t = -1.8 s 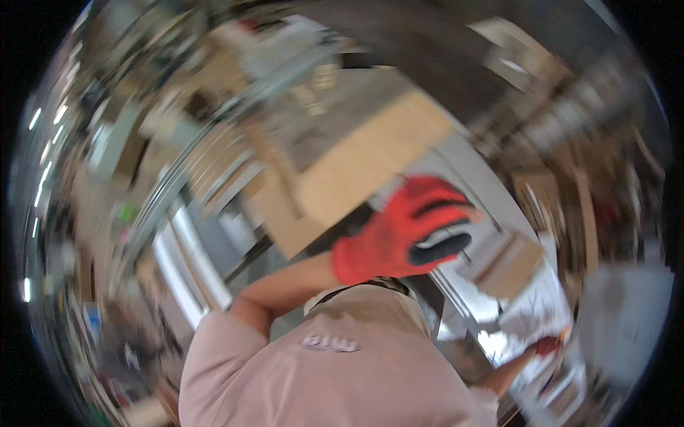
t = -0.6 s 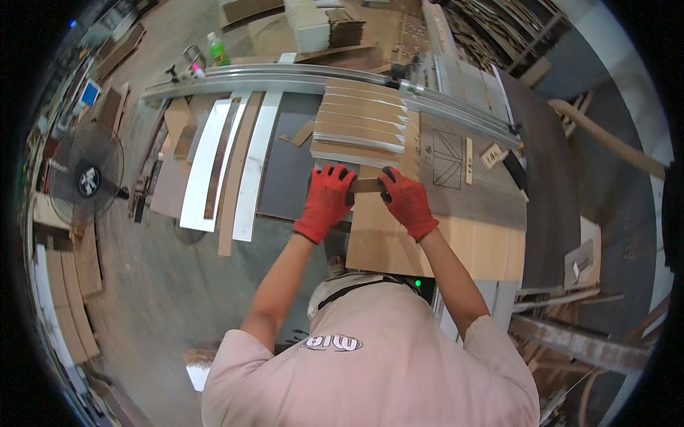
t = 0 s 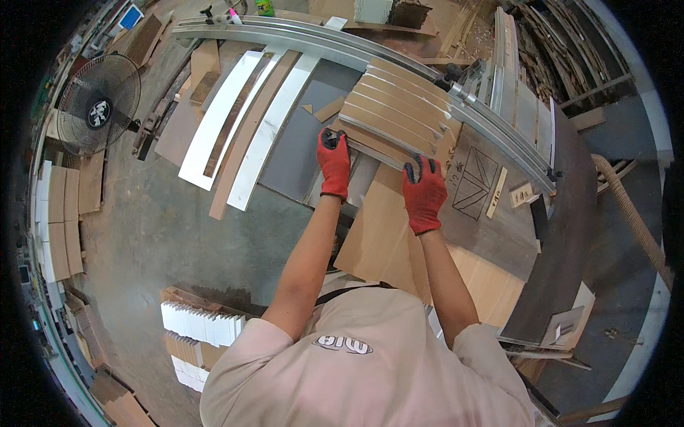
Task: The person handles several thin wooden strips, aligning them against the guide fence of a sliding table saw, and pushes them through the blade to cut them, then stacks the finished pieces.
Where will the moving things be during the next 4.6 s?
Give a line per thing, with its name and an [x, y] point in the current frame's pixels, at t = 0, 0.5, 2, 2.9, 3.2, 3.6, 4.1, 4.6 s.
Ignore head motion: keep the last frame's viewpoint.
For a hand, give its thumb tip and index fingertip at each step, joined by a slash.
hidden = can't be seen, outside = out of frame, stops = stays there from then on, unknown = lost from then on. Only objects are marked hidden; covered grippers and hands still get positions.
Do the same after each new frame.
bundle of thin white-edged wooden strips: [374, 148] [379, 148] [408, 230] [409, 222] [416, 228] [425, 248] [422, 234] [415, 236]
left hand: [342, 133]/[329, 125] [335, 127]/[328, 132] [335, 126]/[320, 124] [364, 259]/[364, 247] [385, 249]/[385, 195] [446, 269]/[454, 198] [433, 209]/[428, 174] [426, 220]/[417, 177]
right hand: [406, 170]/[418, 157] [413, 169]/[423, 158] [420, 223]/[417, 217] [415, 222]/[416, 207] [412, 240]/[415, 213] [416, 278]/[413, 234] [430, 281]/[436, 251] [425, 289]/[427, 262]

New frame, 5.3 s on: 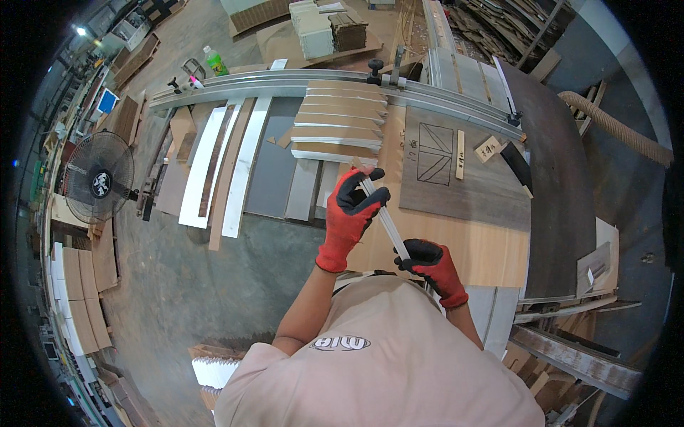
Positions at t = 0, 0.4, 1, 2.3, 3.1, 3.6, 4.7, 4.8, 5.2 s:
bundle of thin white-edged wooden strips: [385, 217] [408, 219] [509, 198] [512, 180] [513, 180] [513, 178] [518, 189] [516, 182] [513, 180]
left hand: [381, 195]/[369, 167] [410, 195]/[398, 164] [495, 200]/[508, 195] [504, 178]/[497, 166] [509, 184]/[498, 161] [505, 176]/[500, 159] [499, 180]/[503, 171] [499, 179]/[503, 170] [499, 162]/[499, 150]
right hand: [408, 267]/[404, 250] [417, 256]/[424, 244] [513, 220]/[523, 209] [511, 194]/[524, 186] [511, 193]/[522, 186] [513, 192]/[522, 184] [530, 211]/[537, 209] [518, 193]/[526, 187] [510, 186]/[513, 179]

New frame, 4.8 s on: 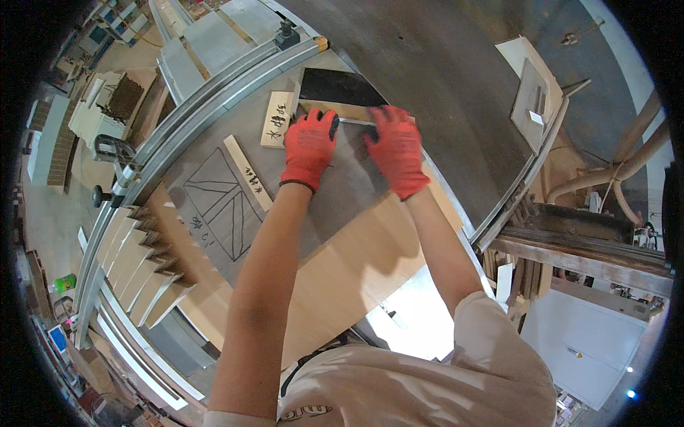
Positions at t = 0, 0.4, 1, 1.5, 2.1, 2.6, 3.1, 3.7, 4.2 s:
bundle of thin white-edged wooden strips: [358, 114] [354, 113] [357, 111] [361, 108] [364, 108] [364, 106] [357, 118] [368, 142] [369, 135]
sliding saw table with guide fence and jig board: [229, 218] [229, 218] [235, 213] [231, 208] [228, 203] [223, 197] [240, 200] [256, 219] [250, 233]
left hand: [334, 132]/[329, 114] [309, 122]/[297, 105] [198, 100]/[177, 99] [197, 98]/[176, 95] [194, 95]/[173, 93] [191, 94]/[173, 88] [192, 102]/[183, 107] [213, 116]/[193, 112] [222, 140]/[187, 119]
right hand: [373, 127]/[378, 109] [354, 125]/[353, 111] [349, 118]/[351, 111] [346, 115]/[349, 110] [346, 114]/[347, 104] [341, 109]/[342, 104] [337, 107]/[335, 100] [366, 138]/[367, 118] [366, 133]/[370, 114]

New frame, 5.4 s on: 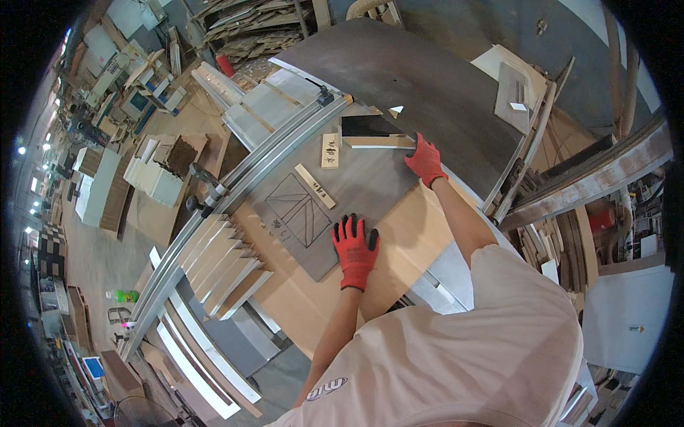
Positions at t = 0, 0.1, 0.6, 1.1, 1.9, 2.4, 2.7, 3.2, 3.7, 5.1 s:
bundle of thin white-edged wooden strips: [379, 142] [377, 145] [376, 154] [457, 256] [521, 324] [520, 319] [514, 328] hidden hidden hidden
bundle of thin white-edged wooden strips: [245, 294] [245, 294] [245, 294] [245, 294] [245, 294] [245, 294] [245, 294] [245, 294] [246, 279] [289, 328]
left hand: [375, 233]/[361, 219] [375, 233]/[361, 220] [376, 231]/[361, 217] [371, 228]/[359, 213] [370, 226]/[359, 211] [372, 226]/[360, 212] [375, 229]/[362, 212] [244, 307]/[235, 311] [226, 298]/[223, 298] [293, 322]/[283, 299]
right hand: [405, 158]/[418, 132] [403, 158]/[414, 131] [387, 164]/[389, 141] [448, 269]/[461, 259] [507, 329]/[518, 329] [510, 305]/[503, 309] [471, 271]/[467, 265] [295, 269]/[290, 254] [272, 263]/[273, 250] [313, 342]/[307, 325]

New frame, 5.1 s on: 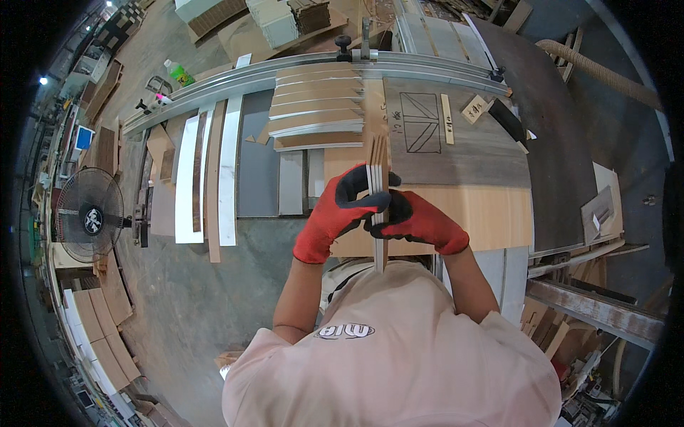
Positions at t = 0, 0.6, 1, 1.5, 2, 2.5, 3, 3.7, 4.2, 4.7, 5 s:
bundle of thin white-edged wooden strips: [377, 200] [404, 191] [498, 165] [508, 142] [508, 139] [506, 139] [505, 134] [507, 140] stops
sliding saw table with guide fence and jig board: [422, 136] [422, 136] [422, 136] [422, 136] [422, 136] [422, 136] [422, 136] [399, 143] [398, 141] [392, 138] [391, 138]
left hand: [382, 198]/[382, 172] [405, 185]/[402, 162] [466, 188]/[469, 167] [493, 150]/[504, 142] [497, 137]/[496, 125] [496, 131]/[484, 123] [493, 133]/[482, 120] [432, 72]/[418, 49] stops
right hand: [378, 231]/[375, 213] [406, 219]/[419, 198] [493, 187]/[506, 170] [518, 164]/[530, 159] [531, 166]/[530, 171] [531, 164]/[529, 172] [505, 149]/[514, 140] [505, 147]/[508, 142] [501, 147]/[503, 137] stops

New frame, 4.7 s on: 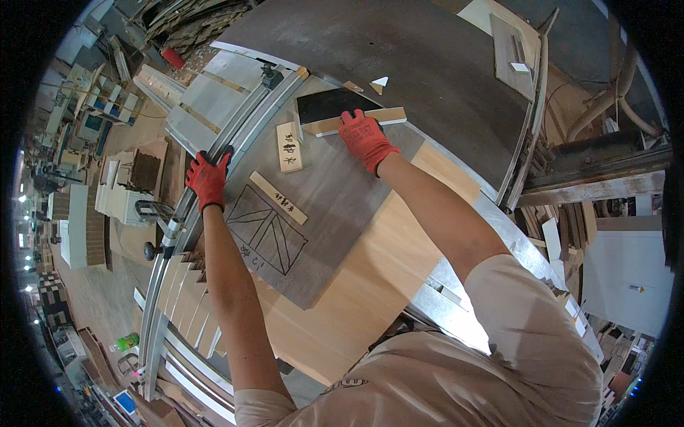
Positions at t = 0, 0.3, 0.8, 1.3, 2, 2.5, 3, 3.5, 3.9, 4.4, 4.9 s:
bundle of thin white-edged wooden strips: [355, 122] [355, 121] [354, 120] [351, 121] [352, 119] [352, 121] [360, 119] [380, 172] [492, 274] [531, 323] [532, 327]
left hand: [229, 156]/[199, 153] [228, 155]/[198, 152] [226, 154]/[197, 152] [221, 155]/[197, 152] [223, 157]/[199, 151] [231, 160]/[202, 151] [345, 155]/[344, 149] [378, 177]/[383, 177] [442, 266]/[447, 259] [438, 278]/[443, 262] [438, 278]/[442, 263]
right hand: [351, 133]/[349, 126] [353, 132]/[349, 123] [349, 131]/[346, 124] [350, 134]/[344, 125] [346, 130]/[345, 124] [373, 128]/[374, 108] [404, 120]/[409, 102] [403, 198]/[408, 171] [477, 287]/[493, 279] [518, 325]/[527, 327] [506, 313]/[525, 306]

